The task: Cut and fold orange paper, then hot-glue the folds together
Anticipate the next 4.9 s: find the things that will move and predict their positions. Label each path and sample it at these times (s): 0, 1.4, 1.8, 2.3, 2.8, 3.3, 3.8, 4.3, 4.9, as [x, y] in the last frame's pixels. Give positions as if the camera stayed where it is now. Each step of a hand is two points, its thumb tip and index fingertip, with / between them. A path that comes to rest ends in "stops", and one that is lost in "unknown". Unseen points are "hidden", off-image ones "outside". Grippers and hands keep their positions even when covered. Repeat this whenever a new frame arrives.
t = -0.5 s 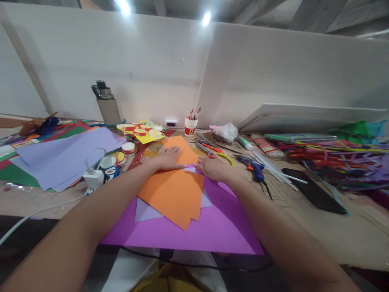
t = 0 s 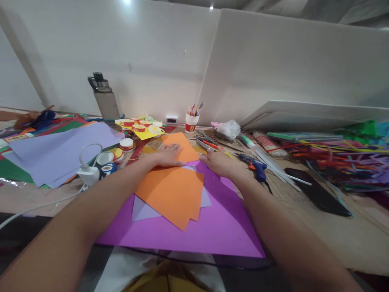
blue hot glue gun: [257, 167] [256, 164] [258, 151] [234, 146] [221, 152] [218, 153] stops
left hand: [186, 164]/[183, 148] [200, 157]/[198, 158] [199, 155]/[197, 158] [196, 154]/[195, 156] [197, 154]/[193, 159] stops
right hand: [204, 160]/[202, 164] [248, 167]/[261, 172] [257, 159]/[260, 164] [227, 157]/[230, 151] [218, 160]/[218, 155] [215, 160]/[215, 158] stops

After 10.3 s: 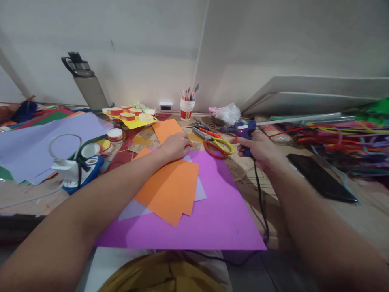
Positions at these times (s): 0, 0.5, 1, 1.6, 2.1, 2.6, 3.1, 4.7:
blue hot glue gun: [243, 131] [258, 139] [251, 148] stops
stack of orange paper sheets: [168, 186] [168, 186] [168, 186] [168, 186] [157, 181] [160, 175] [169, 182] [213, 110]
orange paper sheet: [168, 131] [168, 131] [168, 130] [168, 129] [173, 137] [174, 137] [174, 136] [176, 131]
left hand: [189, 146]/[192, 147] [194, 150]/[195, 146] [193, 153]/[194, 148] [194, 152]/[195, 147] [166, 130]/[163, 125] [167, 127]/[164, 130] [169, 139]/[159, 127] [170, 114]/[168, 112]
right hand: [236, 139]/[237, 138] [249, 140]/[252, 140] [248, 142]/[259, 146] [225, 138]/[222, 137] [151, 221]/[156, 176] [163, 195]/[169, 191] [173, 172]/[180, 158] [226, 116]/[226, 112]

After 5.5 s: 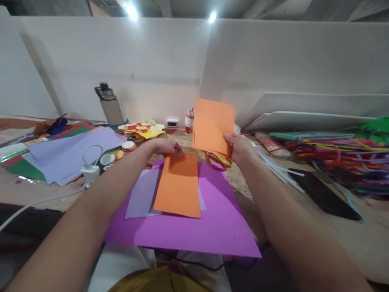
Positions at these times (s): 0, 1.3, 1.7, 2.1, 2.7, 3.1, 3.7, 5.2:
stack of orange paper sheets: [213, 127] [170, 131] [168, 130] [170, 132] [171, 133] [174, 135] [179, 148] [182, 150]
orange paper sheet: [179, 184] [181, 191] [182, 187] [182, 188] [182, 177] [183, 174] [184, 170] hidden
left hand: [179, 159]/[181, 157] [161, 129]/[163, 128] [161, 129]/[161, 127] [161, 130]/[161, 127] [162, 130]/[161, 127] [165, 132]/[164, 128] [173, 142]/[172, 138] [172, 135]/[171, 135]
right hand: [222, 136]/[221, 129] [185, 173]/[189, 157] [186, 171]/[189, 154] [188, 169]/[192, 160] [190, 155]/[193, 147] unknown

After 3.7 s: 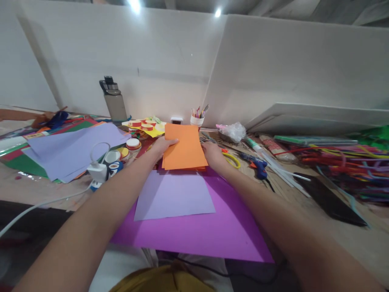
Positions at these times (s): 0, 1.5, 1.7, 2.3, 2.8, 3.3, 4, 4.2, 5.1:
left hand: [179, 141]/[178, 137] [179, 133]/[178, 134] [179, 134]/[178, 134] [180, 130]/[178, 128] [180, 130]/[178, 129] [179, 130]/[178, 130] [176, 139]/[175, 141] unknown
right hand: [205, 146]/[199, 148] [202, 146]/[202, 152] [202, 147]/[202, 152] [207, 142]/[206, 146] [207, 142]/[207, 147] [205, 142]/[206, 148] [195, 148]/[196, 142] [200, 145]/[199, 145] [197, 154]/[201, 157]

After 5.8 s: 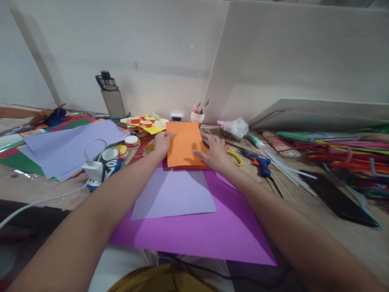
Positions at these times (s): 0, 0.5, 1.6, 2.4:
left hand: [175, 133]/[175, 136] [177, 134]/[176, 136] [181, 149]/[182, 150] [178, 149]/[182, 150]
right hand: [193, 153]/[200, 138] [198, 159]/[185, 154] [195, 159]/[198, 168] unknown

